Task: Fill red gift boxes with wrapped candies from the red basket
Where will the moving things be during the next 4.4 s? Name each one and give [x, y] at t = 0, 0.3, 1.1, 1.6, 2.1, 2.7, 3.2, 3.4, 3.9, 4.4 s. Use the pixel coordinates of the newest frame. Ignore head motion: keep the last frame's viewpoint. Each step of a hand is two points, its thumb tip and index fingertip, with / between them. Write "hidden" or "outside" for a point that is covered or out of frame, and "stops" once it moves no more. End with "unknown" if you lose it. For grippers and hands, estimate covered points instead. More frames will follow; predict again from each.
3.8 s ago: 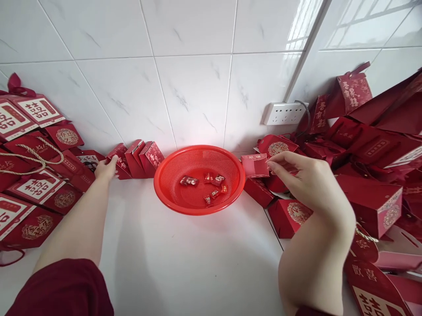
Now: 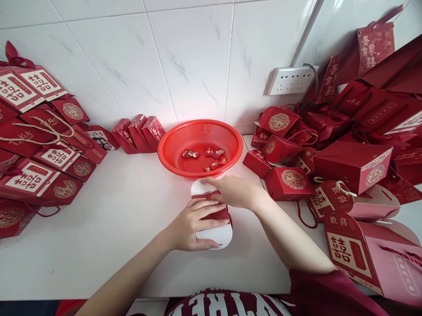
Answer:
red gift box with cord handle and white lining: [212, 212] [212, 211] [216, 212] [204, 207] [201, 208] [203, 208] stops
left hand: [220, 246]/[229, 222] [218, 230]/[231, 223] [219, 237]/[226, 227] [205, 229]/[196, 215] [198, 235]/[189, 218] [190, 220]/[189, 218] [193, 218]/[194, 208] [196, 234]/[200, 204] [198, 237]/[202, 210] [198, 235]/[202, 212]
right hand: [215, 195]/[205, 184] [219, 192]/[217, 197] [216, 205]/[212, 190] [226, 193]/[228, 185] [216, 195]/[223, 200] [214, 201]/[223, 208] [216, 161]/[217, 162] [210, 155]/[206, 148] [211, 159]/[210, 154] [210, 153]/[211, 151]

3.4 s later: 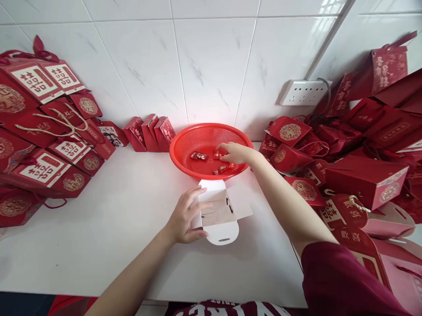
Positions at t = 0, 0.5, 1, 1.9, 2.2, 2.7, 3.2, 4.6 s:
large dark red candy packet: hidden hidden hidden [218, 175] [220, 193] [220, 214] stops
left hand: [209, 236]/[212, 207] [210, 239]/[213, 213] [211, 238]/[213, 214] [210, 235]/[212, 213] [210, 235]/[213, 214] [208, 230]/[215, 215] [216, 149]/[218, 144] [207, 154]/[204, 153]
right hand: [222, 158]/[217, 151] [219, 162]/[218, 157] [220, 156]/[221, 154] [228, 174]/[222, 175] [231, 184]/[219, 191] [242, 156]/[241, 155] [240, 164]/[235, 161] [255, 153]/[251, 150]

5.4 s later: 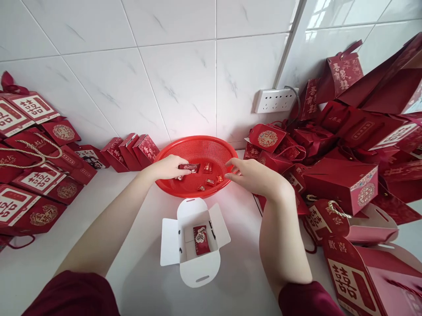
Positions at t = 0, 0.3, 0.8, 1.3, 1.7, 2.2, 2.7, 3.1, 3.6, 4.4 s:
red gift box with cord handle and white lining: [196, 240] [196, 240] [196, 240] [196, 240] [196, 240] [196, 240] [196, 240] [196, 240] [196, 240] [197, 259]
small red wrapped candy: [202, 188] [202, 188] [202, 185] [190, 205] [194, 246] stops
orange-red wrapped candy: [220, 179] [220, 179] [220, 179] [220, 179] [220, 179] [220, 179] [217, 183] [215, 187] [210, 195] [192, 243]
dark red and white wrapped candy: [190, 168] [190, 169] [193, 172] [195, 175] stops
left hand: [193, 173]/[187, 177] [193, 175]/[193, 170] [201, 187]/[202, 186] [187, 206]/[193, 205] [195, 207]/[202, 202] [198, 195]/[203, 196] [198, 194]/[203, 198] [199, 195]/[203, 199] [194, 196]/[199, 195] [174, 257]/[172, 226]

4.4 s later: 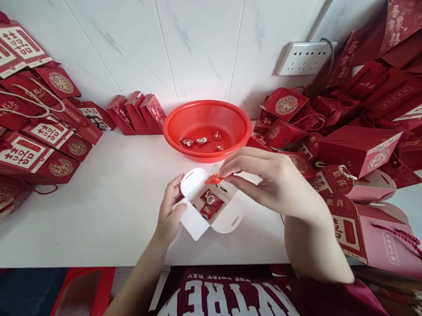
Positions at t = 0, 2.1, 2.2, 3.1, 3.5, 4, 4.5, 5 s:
red gift box with cord handle and white lining: [209, 202] [212, 203] [207, 202] [207, 202] [216, 204] [214, 189] [212, 186] [216, 186]
orange-red wrapped candy: [214, 179] [209, 205] stops
left hand: [189, 200]/[185, 176] [208, 221]/[194, 184] [203, 219]/[193, 186] unknown
right hand: [229, 177]/[219, 179] [241, 193]/[231, 185] [239, 195]/[229, 180] [231, 191]/[228, 195] [243, 198]/[240, 185] [238, 191]/[238, 180] [238, 190]/[245, 173] [240, 202]/[228, 185]

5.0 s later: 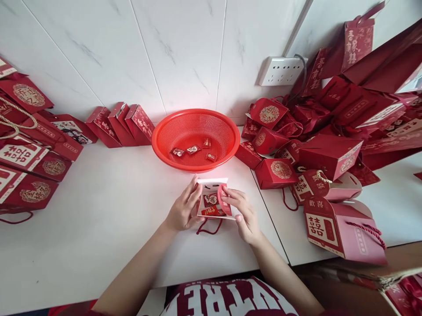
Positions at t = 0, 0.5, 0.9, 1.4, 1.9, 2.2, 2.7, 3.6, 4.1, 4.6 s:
red gift box with cord handle and white lining: [212, 201] [213, 201] [212, 201] [214, 201] [212, 201] [211, 202] [212, 202] [209, 204] [197, 213] [140, 193]
left hand: [204, 222]/[202, 189] [202, 206]/[204, 188] [198, 223]/[211, 193] [200, 209]/[192, 204] [202, 210]/[204, 189] [203, 211]/[202, 180] [207, 213]/[201, 180] [213, 226]/[216, 194] [196, 223]/[194, 199] [140, 195]/[121, 183]
right hand: [237, 218]/[224, 200] [225, 206]/[225, 190] [235, 230]/[216, 213] [238, 207]/[241, 205] [231, 211]/[239, 189] [226, 210]/[224, 192] [224, 210]/[217, 194] [222, 212]/[214, 203] [233, 213]/[231, 203] [234, 214]/[229, 207]

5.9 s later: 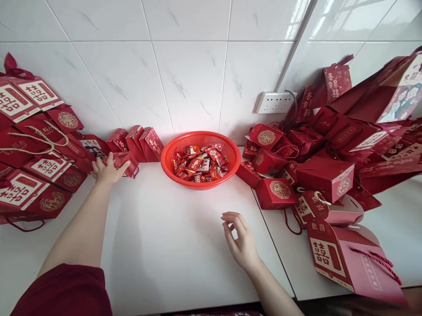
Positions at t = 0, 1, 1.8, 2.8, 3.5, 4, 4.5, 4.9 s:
red gift box with cord handle and white lining: [124, 164] [117, 165] hidden [108, 150] stops
red gift box with round gold emblem: [276, 193] [272, 193] [270, 193] [269, 192] [271, 193] [271, 195] [253, 200] [212, 223]
left hand: [129, 162]/[110, 155] [147, 180]/[133, 173] unknown
right hand: [228, 226]/[221, 220] [267, 195]/[270, 186] [263, 196]/[267, 189] [260, 194]/[264, 188] [266, 195]/[270, 188] [271, 200]/[279, 191] [257, 212]/[272, 189] [222, 244]/[219, 222]

